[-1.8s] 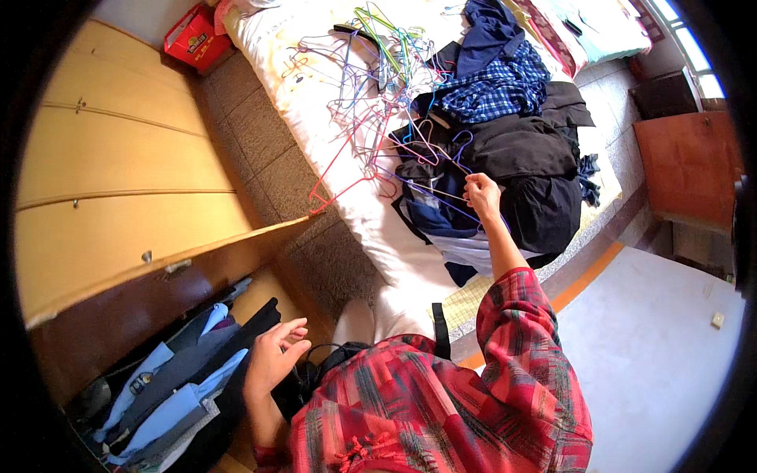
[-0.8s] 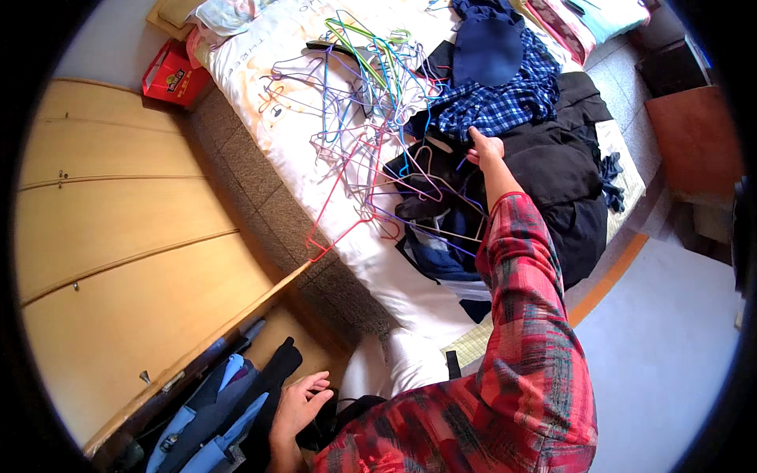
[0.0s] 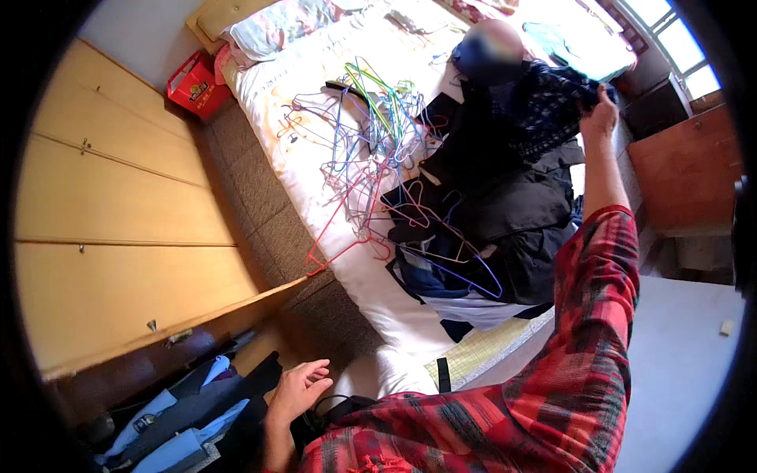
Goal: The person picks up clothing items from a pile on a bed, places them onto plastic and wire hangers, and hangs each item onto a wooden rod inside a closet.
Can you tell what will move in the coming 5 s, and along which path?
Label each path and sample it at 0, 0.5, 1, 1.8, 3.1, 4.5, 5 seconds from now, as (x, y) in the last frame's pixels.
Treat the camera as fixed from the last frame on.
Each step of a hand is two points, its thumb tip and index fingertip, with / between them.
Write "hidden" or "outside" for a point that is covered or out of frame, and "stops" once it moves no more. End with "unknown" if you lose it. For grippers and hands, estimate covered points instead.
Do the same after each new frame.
blue plaid shirt with navy lining: (532, 106) (639, 94) outside (225, 467) outside outside (324, 464)
left hand: (329, 382)/(326, 363) (310, 418)/(304, 394) outside outside (210, 462)/(190, 459) outside outside/(304, 457)

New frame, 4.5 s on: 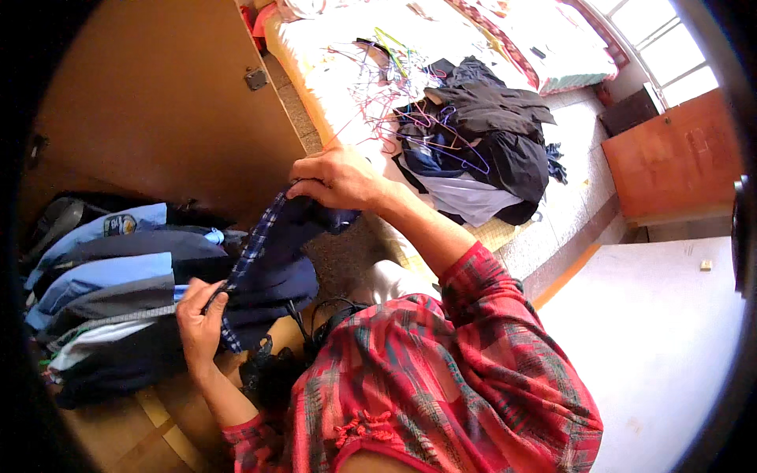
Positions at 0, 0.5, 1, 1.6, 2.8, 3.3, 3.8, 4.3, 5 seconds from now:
blue plaid shirt with navy lining: (274, 260) (345, 214) (346, 192) (335, 188) (193, 279) (219, 294) (226, 265) (236, 235) (239, 186)
purple hanger: (455, 144) (455, 144) (443, 147) (466, 161) (292, 226) (188, 241) (180, 227) (199, 241) (128, 180)
left hand: (227, 297)/(221, 285) (307, 244)/(313, 242) (292, 207)/(300, 208) (286, 204)/(290, 203) (178, 294)/(146, 248) (201, 250)/(186, 223) (152, 240)/(158, 249) (167, 255)/(165, 251) (147, 184)/(128, 171)
right hand: (293, 195)/(307, 183) (345, 164)/(342, 167) (471, 162)/(478, 158) (490, 168)/(490, 169) (338, 197)/(328, 188) (191, 231)/(190, 215) (298, 194)/(288, 171) (317, 112)/(317, 112) (282, 235)/(272, 217)

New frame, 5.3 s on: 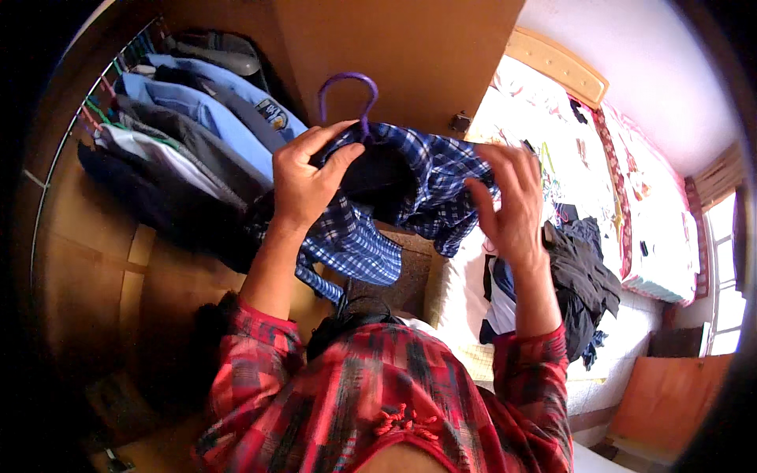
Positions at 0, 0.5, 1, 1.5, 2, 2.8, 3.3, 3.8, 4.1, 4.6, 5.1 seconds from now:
blue plaid shirt with navy lining: (384, 195) (372, 201) (378, 203) (380, 184) (302, 212) (236, 257) (250, 253) (262, 247) (264, 250) (242, 263) (197, 255)
purple hanger: (363, 128) (352, 134) (407, 92) (431, 77) (277, 101) (153, 180) (126, 255) (146, 246) (125, 252) (142, 236) (86, 218)
left hand: (357, 145)/(351, 125) (339, 145)/(330, 130) (280, 157)/(285, 142) (262, 171)/(251, 159) (154, 248)/(149, 235) (100, 304)/(99, 288) (136, 261)/(134, 254) (142, 255)/(140, 260) (126, 260)/(130, 265) (142, 247)/(141, 242) (102, 230)/(84, 225)
right hand: (478, 178)/(485, 150) (438, 174)/(449, 170) (482, 145)/(484, 144) (490, 132)/(486, 133) (399, 143)/(396, 143) (295, 181)/(281, 177) (275, 195)/(270, 187) (337, 137)/(358, 137) (327, 134)/(330, 139) (289, 202)/(286, 196) (153, 220)/(168, 217)

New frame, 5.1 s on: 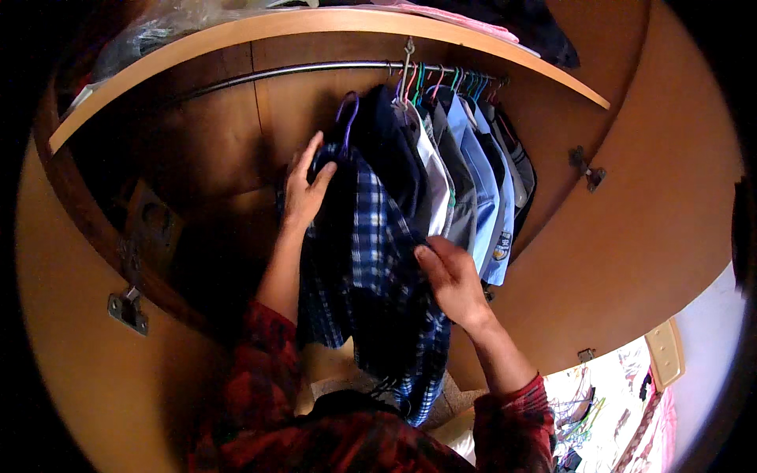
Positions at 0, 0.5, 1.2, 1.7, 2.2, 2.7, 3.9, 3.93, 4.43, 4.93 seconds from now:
blue plaid shirt with navy lining: (369, 272) (367, 201) (378, 224) (378, 214) (376, 229) stops
purple hanger: (345, 148) (372, 76) (393, 86) hidden hidden hidden hidden hidden hidden hidden
dark trousers with cream waistband: outside outside outside outside outside outside outside outside hidden (625, 408)
left hand: (331, 166)/(320, 138) (330, 169)/(319, 154) (421, 175)/(412, 144) (383, 167)/(372, 141) (495, 337)/(504, 336) (527, 417)/(531, 418) (523, 427)/(526, 429) (523, 427)/(526, 428) (529, 421)/(535, 421) (573, 431)/(607, 368)
right hand: (418, 243)/(423, 251) (409, 154)/(414, 156) (437, 170)/(441, 163) (448, 283)/(450, 267) (441, 465)/(439, 462) outside unknown

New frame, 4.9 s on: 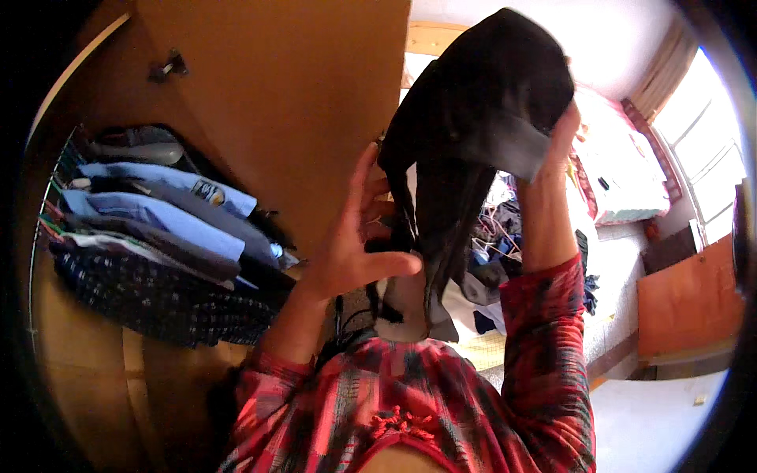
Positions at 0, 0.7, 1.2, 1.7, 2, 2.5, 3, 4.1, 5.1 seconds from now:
dark trousers with cream waistband: (473, 142) (370, 208) (355, 185) (361, 202) (375, 246) (387, 263) (406, 255) (406, 236) (266, 284)
beige wire hanger: (494, 235) (494, 235) (494, 235) (494, 235) (494, 235) (494, 235) (494, 235) (491, 241) (496, 255)
left hand: (419, 263)/(377, 153) (376, 233)/(375, 224) (315, 227)/(293, 233) (343, 221)/(346, 175) (356, 183)/(360, 183) (344, 242)/(335, 208) (329, 242)/(323, 226) (329, 239)/(314, 229) (218, 260)/(231, 234)
right hand: (559, 75)/(539, 56) (379, 109)/(367, 114) (389, 105)/(388, 112) (381, 114)/(377, 121) (332, 152)/(318, 164) (384, 254)/(375, 258) (424, 235)/(416, 245) (510, 250)/(508, 250) (528, 256)/(518, 244)

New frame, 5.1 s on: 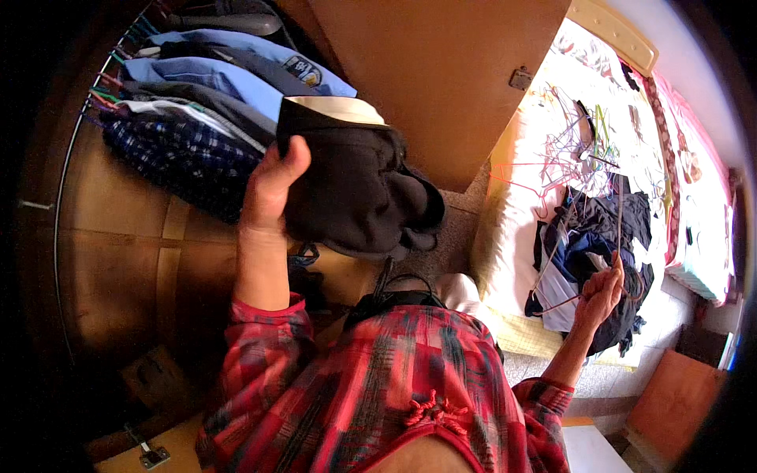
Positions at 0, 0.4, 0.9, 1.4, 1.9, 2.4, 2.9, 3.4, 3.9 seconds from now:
dark trousers with cream waistband: (349, 183) (297, 200) (338, 235) (375, 242) (265, 295) (250, 325) (267, 312) (312, 256) (355, 164)
beige wire hanger: (591, 254) (549, 189) (545, 165) (527, 155) (466, 265) (488, 230) (468, 300) (460, 254) (547, 181)
left hand: (297, 139)/(324, 113) (180, 176)/(216, 134) (234, 202)/(257, 145) (237, 186)/(243, 182) (97, 249)/(128, 264) (65, 281)/(102, 300) (82, 260)/(105, 277) (115, 170)/(143, 184) (225, 41)/(248, 23)
right hand: (616, 273)/(612, 254) (593, 222)/(581, 211) (571, 195)/(561, 171) (540, 148)/(530, 133) (546, 205)/(529, 197) (575, 196)/(560, 196) (565, 213)/(543, 203) (554, 213)/(537, 206) (667, 78)/(638, 119)

